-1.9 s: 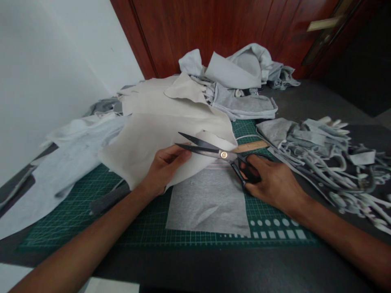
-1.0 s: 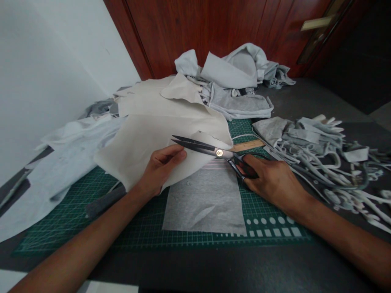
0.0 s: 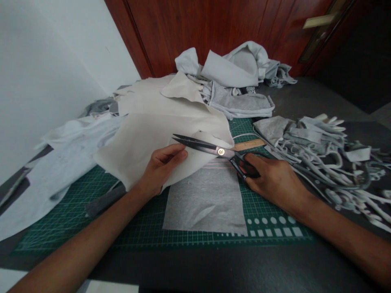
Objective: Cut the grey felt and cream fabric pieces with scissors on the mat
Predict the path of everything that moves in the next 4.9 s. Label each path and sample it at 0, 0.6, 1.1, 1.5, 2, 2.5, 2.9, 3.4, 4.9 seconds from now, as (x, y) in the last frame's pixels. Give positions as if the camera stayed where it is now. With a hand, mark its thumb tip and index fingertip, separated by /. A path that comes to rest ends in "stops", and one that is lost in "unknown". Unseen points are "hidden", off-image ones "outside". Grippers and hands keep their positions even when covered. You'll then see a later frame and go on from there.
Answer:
large cream fabric piece: (159, 142) (158, 143) (158, 143) (159, 142) (159, 143) (159, 143) (158, 142) (159, 143) (149, 142)

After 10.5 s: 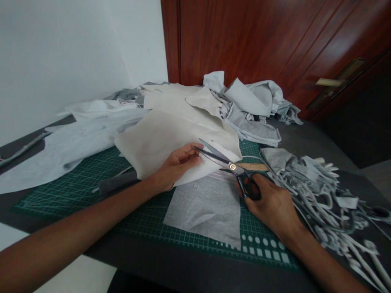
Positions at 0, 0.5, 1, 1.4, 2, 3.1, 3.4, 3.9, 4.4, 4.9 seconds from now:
black tailor scissors: (233, 167) (234, 167) (234, 166) (234, 165) (234, 166) (233, 167) (234, 166) (233, 167) (247, 156) (260, 156)
left hand: (204, 160)/(204, 152) (203, 160)/(204, 152) (204, 160)/(203, 159) (203, 159)/(203, 159) (204, 159)/(204, 157) (203, 160)/(205, 151) (203, 159)/(203, 158) (204, 160)/(205, 159) (203, 161)/(208, 150) (209, 169)/(216, 155)
right hand: (249, 189)/(250, 187) (250, 190)/(250, 185) (251, 190)/(250, 188) (252, 188)/(252, 187) (254, 188)/(253, 188) (248, 190)/(251, 187) (252, 191)/(251, 187) (247, 194)/(246, 190) (246, 179)/(253, 180) (243, 182)/(250, 179)

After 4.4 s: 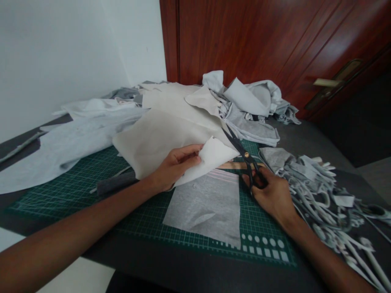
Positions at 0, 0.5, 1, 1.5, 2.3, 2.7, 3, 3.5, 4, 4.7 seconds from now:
black tailor scissors: (246, 155) (259, 156) (257, 152) (290, 146) (267, 148) (222, 171) (215, 175) (237, 161) (248, 154) (256, 146)
large cream fabric piece: (172, 142) (172, 142) (174, 146) (187, 141) (199, 156) (197, 156) (194, 154) (192, 151) stops
dark grey felt strip: (116, 183) (116, 183) (116, 183) (121, 181) (128, 177) (131, 172) (123, 164) (100, 149) (85, 146) (85, 146)
grey fabric square with striped edge: (205, 208) (205, 208) (205, 208) (205, 208) (205, 208) (205, 208) (205, 208) (211, 208) (214, 208) (199, 216)
left hand: (203, 161)/(208, 150) (209, 169)/(216, 155) (207, 187)/(222, 172) (183, 172)/(187, 179) (135, 185)/(127, 159) (140, 179)/(133, 156) (118, 168)/(124, 146) (96, 158)/(100, 135) (201, 178)/(209, 167) (225, 177)/(219, 180)
right hand: (246, 179)/(252, 180) (243, 182)/(250, 179) (240, 177)/(247, 177) (260, 164)/(266, 165) (261, 171)/(267, 171) (231, 204)/(239, 191) (238, 196)/(234, 190) (248, 182)/(248, 179) (245, 178)/(254, 179) (252, 171)/(257, 173)

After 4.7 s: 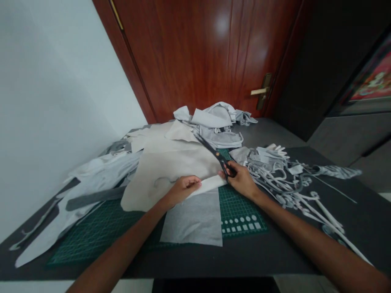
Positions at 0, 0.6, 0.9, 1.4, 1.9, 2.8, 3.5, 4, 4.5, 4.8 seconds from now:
black tailor scissors: (218, 155) (210, 172) stops
large cream fabric piece: (173, 174) (162, 175) (161, 173) (163, 175) stops
left hand: (203, 184)/(202, 188) (187, 173)/(191, 172) (186, 171)/(190, 172) (188, 172)/(192, 172) (187, 172)/(191, 172) (188, 172)/(191, 171) (187, 171)/(191, 169) (188, 171)/(191, 172) (188, 171)/(191, 175) (188, 171)/(190, 176)
right hand: (220, 173)/(226, 173) (221, 186)/(222, 182) (223, 187)/(222, 183) (222, 186)/(223, 184) (222, 183)/(224, 185) (224, 185)/(224, 184) (224, 185)/(225, 184) (225, 184)/(226, 186) (224, 184)/(225, 186) (225, 185)/(225, 183)

